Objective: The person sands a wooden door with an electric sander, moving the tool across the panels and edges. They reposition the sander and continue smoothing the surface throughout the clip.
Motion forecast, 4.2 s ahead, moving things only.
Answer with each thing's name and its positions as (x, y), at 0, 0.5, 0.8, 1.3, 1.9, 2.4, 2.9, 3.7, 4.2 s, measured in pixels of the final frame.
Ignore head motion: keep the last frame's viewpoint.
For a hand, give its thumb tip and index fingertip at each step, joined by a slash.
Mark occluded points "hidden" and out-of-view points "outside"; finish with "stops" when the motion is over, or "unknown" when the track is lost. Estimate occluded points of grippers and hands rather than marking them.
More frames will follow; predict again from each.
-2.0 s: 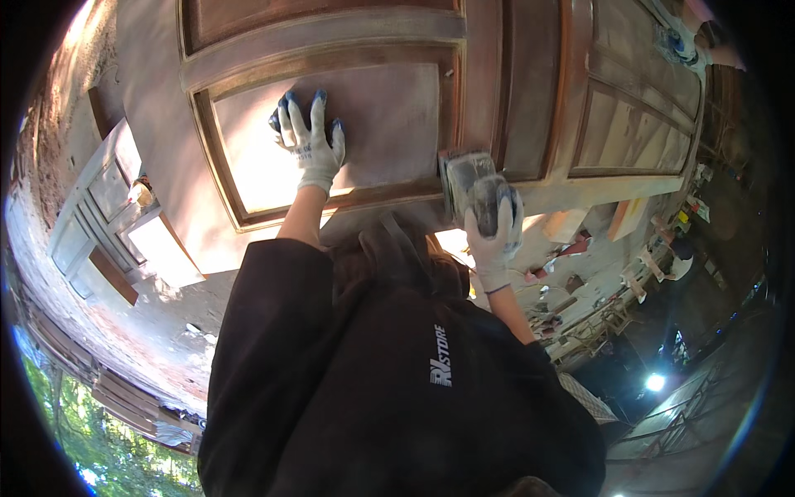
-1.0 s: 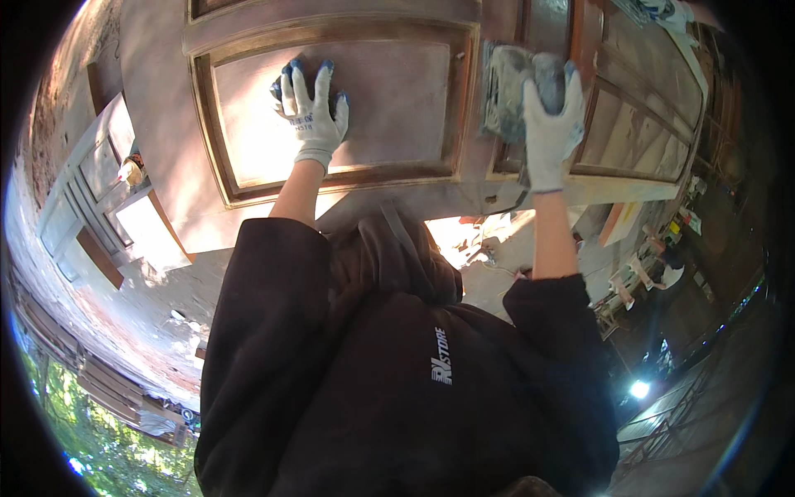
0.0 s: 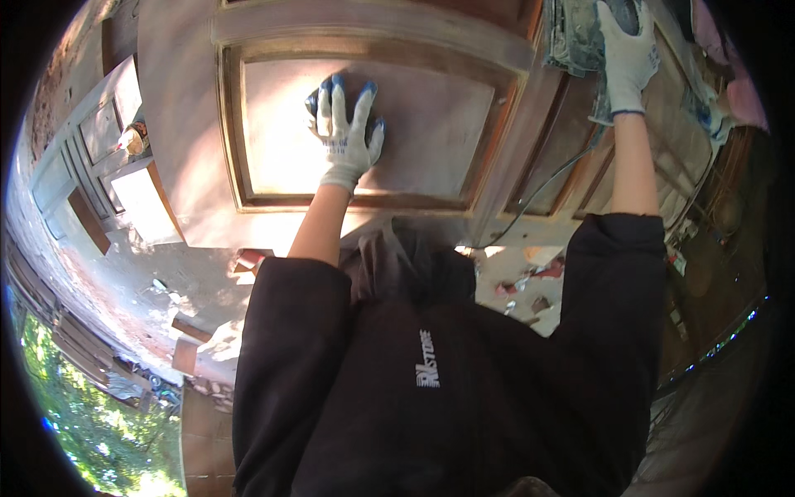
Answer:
gray electric sander: (590, 31) (552, 79) (498, 204) (552, 91) (542, 132) (500, 217) (561, 97) (393, 227) (425, 219)
left hand: (377, 126)/(372, 91) (378, 115)/(373, 81) (374, 113)/(369, 80) (375, 125)/(371, 90) (367, 112)/(365, 80) (361, 113)/(358, 80) (357, 112)/(357, 79) (404, 228)/(414, 203) (457, 227)/(457, 202)
right hand: (600, 6)/(638, 0) (559, 65)/(604, 47) (492, 218)/(525, 208) (556, 87)/(596, 68) (539, 135)/(579, 119) (486, 231)/(518, 223) (596, 54)/(631, 51) (373, 242)/(393, 219) (429, 201)/(445, 191)

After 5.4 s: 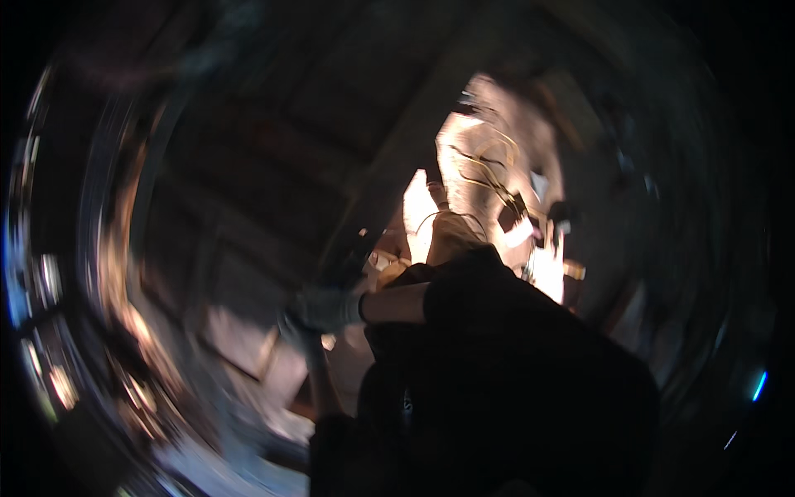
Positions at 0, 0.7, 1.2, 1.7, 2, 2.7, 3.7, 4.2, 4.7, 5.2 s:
gray electric sander: (304, 313) (404, 157) (298, 309) (365, 217) (424, 155) (317, 335) (409, 193) (413, 167) (417, 141) (426, 136)
left hand: (308, 310)/(291, 305) (404, 122)/(396, 130) (271, 311)/(276, 304) (331, 222)/(336, 221) (404, 143)/(403, 145) (298, 340)/(290, 342) (384, 195)/(384, 192) (303, 333)/(301, 335) (389, 140)/(390, 142) (404, 124)/(406, 128)
right hand: (303, 323)/(306, 321) (427, 162)/(396, 150) (310, 327)/(280, 313) (382, 235)/(346, 222) (453, 154)/(410, 138) (306, 346)/(290, 340) (435, 200)/(385, 199) (321, 334)/(299, 328) (435, 160)/(397, 139) (452, 123)/(407, 114)

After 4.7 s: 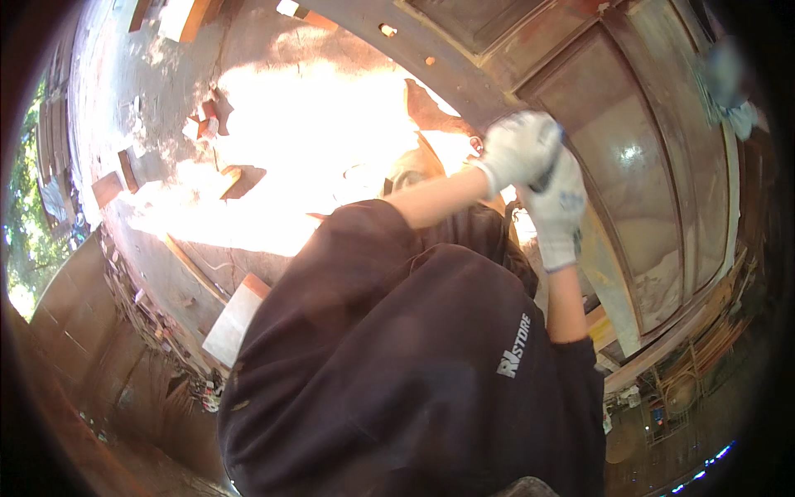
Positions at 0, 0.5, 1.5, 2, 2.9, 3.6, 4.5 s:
gray electric sander: (542, 164) (542, 174) (589, 230) (552, 161) (539, 182) (404, 61) (579, 249)
left hand: (554, 133)/(547, 132) (568, 160)/(560, 157) (610, 208)/(605, 204) (575, 137)/(568, 140) (538, 144)/(535, 142) (382, 29)/(381, 25) (601, 243)/(597, 238)
right hand: (515, 176)/(553, 144) (544, 206)/(572, 164) (572, 237)/(610, 212) (539, 188)/(574, 143) (516, 194)/(545, 158) (379, 78)/(397, 40) (568, 266)/(599, 243)

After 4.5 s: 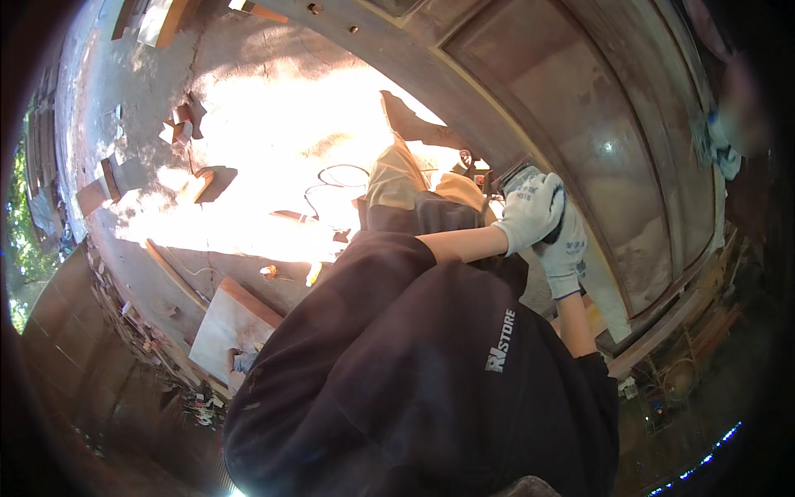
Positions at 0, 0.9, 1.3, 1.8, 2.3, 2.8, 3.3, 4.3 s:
gray electric sander: (537, 205) (387, 28) (558, 197) (508, 160) (366, 42) (535, 223) (541, 154) (405, 89)
left hand: (559, 193)/(555, 189) outside (572, 163)/(565, 159) (515, 123)/(509, 117) (321, 14)/(327, 13) (540, 186)/(540, 180) (550, 110)/(543, 108) (406, 61)/(406, 63)
right hand: (528, 229)/(560, 197) (338, 22)/outside (534, 195)/(573, 174) (481, 156)/(522, 137) (313, 32)/(331, 13) (512, 219)/(549, 203) (516, 145)/(554, 129) (372, 109)/(406, 63)

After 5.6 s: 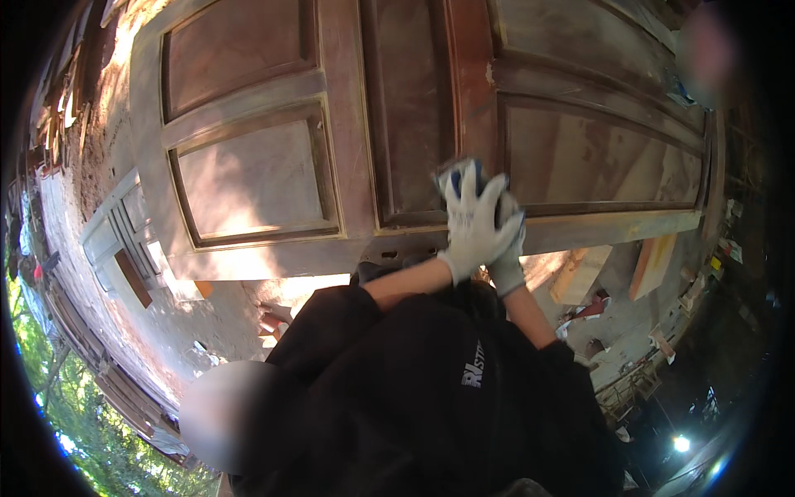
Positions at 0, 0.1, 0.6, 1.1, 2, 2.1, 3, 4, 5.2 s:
gray electric sander: (475, 195) (476, 150) (496, 69) (486, 214) (499, 189) (497, 223) (484, 115) (484, 83) (485, 97)
left hand: (515, 217)/(500, 181) (519, 164)/(502, 129) (536, 72)/(521, 46) (523, 251)/(525, 222) (538, 213)/(535, 185) (534, 252)/(533, 225) (528, 123)/(514, 98) (535, 72)/(517, 54) (503, 44)/(492, 45)
right hand: (475, 226)/(495, 197) (477, 182)/(499, 147) (488, 83)/(511, 57) (469, 258)/(492, 233) (493, 212)/(513, 188) (490, 245)/(507, 221) (513, 126)/(520, 107) (494, 75)/(502, 53) (475, 80)/(510, 54)

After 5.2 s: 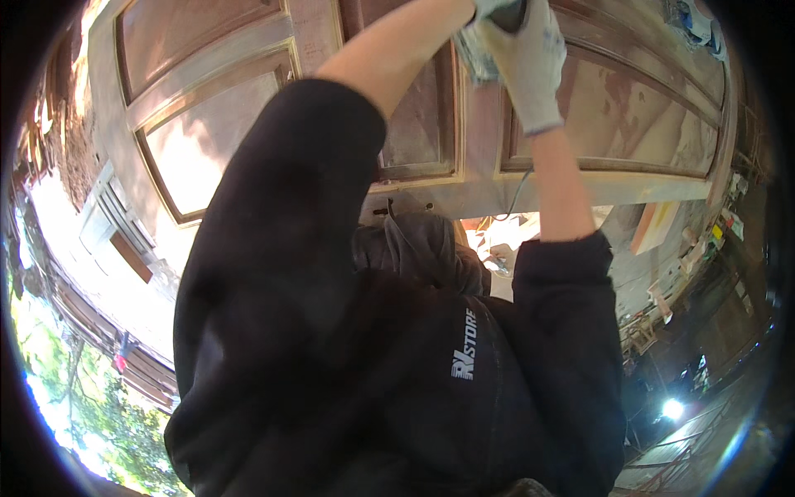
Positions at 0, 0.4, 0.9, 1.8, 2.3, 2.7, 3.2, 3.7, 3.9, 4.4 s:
gray electric sander: (491, 35) (491, 201) (499, 58) (511, 144) (489, 144) outside (519, 119) (429, 156) (412, 50) (441, 141)
left hand: outside (525, 199)/(518, 193) (524, 19)/(514, 26) (540, 120)/(533, 114) (527, 134)/(522, 131) outside (546, 92)/(538, 90) (439, 112)/(438, 109) outside (470, 92)/(462, 80)
right hand: (478, 14)/outside (475, 236)/(523, 208) (477, 84)/(527, 29) (490, 167)/(545, 138) (480, 189)/(530, 152) outside (495, 143)/(551, 112) (426, 187)/(463, 136) (396, 80)/(441, 40) (426, 169)/(465, 138)

